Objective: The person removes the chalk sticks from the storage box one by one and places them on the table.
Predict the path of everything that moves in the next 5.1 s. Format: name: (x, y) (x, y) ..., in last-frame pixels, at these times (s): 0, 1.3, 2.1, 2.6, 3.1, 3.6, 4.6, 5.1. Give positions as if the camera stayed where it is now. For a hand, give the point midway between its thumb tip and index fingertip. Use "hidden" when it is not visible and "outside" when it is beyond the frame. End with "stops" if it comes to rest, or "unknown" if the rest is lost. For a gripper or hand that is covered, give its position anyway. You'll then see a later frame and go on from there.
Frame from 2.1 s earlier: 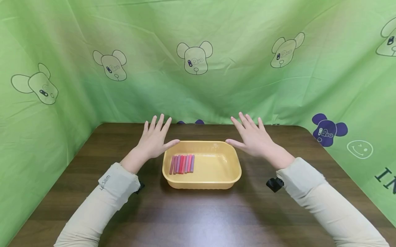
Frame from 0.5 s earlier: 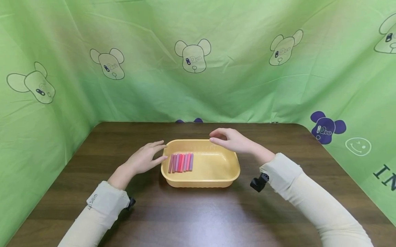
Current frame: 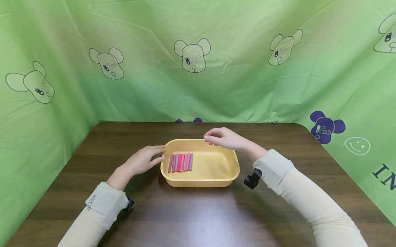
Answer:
right hand: (215, 138) (206, 143) (203, 151) (203, 158) (203, 161) stops

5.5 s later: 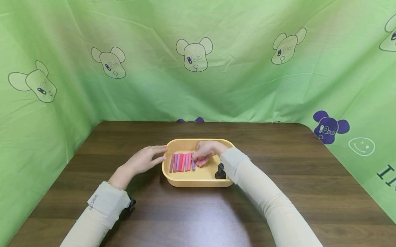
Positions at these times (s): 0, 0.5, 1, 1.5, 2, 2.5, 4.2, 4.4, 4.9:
purple chalk stick: (193, 162) (194, 157) (198, 151) (203, 148) (208, 147) (215, 147) (247, 151) (247, 154) (247, 156)
right hand: (205, 161) (206, 157) (210, 151) (214, 149) (219, 148) (227, 148) (259, 153) (259, 155) (259, 158)

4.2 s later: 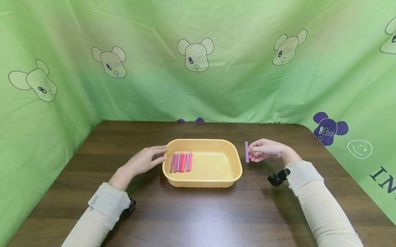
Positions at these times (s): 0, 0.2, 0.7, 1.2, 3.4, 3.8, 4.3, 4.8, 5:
right hand: (259, 153) (259, 155) (259, 158) (258, 159) (231, 142) (222, 143) (214, 144) (209, 147) (207, 149)

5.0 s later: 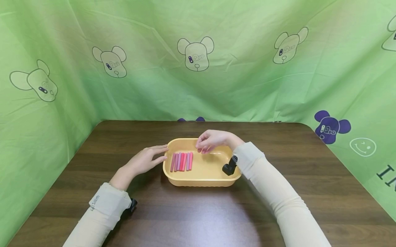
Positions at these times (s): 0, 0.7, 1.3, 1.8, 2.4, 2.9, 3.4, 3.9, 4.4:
bright pink chalk stick: (191, 161) (191, 161) (191, 161) (191, 162) (192, 161) (193, 155) (196, 152) (202, 150) (208, 149)
right hand: (208, 148) (204, 159) (202, 160) (202, 160) (202, 160) (205, 156) (207, 152) (213, 150) (219, 149)

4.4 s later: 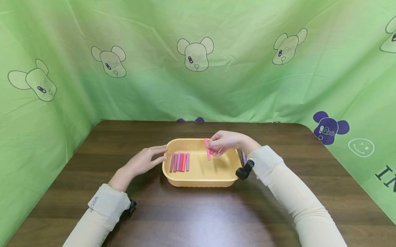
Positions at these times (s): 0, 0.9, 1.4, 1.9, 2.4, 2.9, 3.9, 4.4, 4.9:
bright pink chalk stick: (208, 149) (222, 148) (230, 149) (235, 150) (240, 151) (247, 152) (248, 157) stops
right hand: (219, 149) (233, 149) (241, 150) (246, 151) (252, 151) (258, 152) (259, 158) stops

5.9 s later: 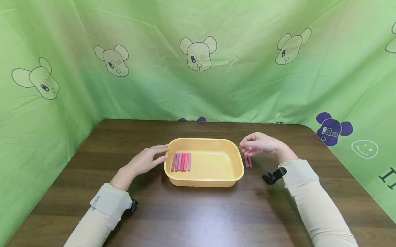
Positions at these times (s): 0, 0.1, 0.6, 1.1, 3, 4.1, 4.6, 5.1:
right hand: (251, 148) (248, 147) (233, 145) (221, 145) (204, 159) (200, 161) (201, 161) (203, 158)

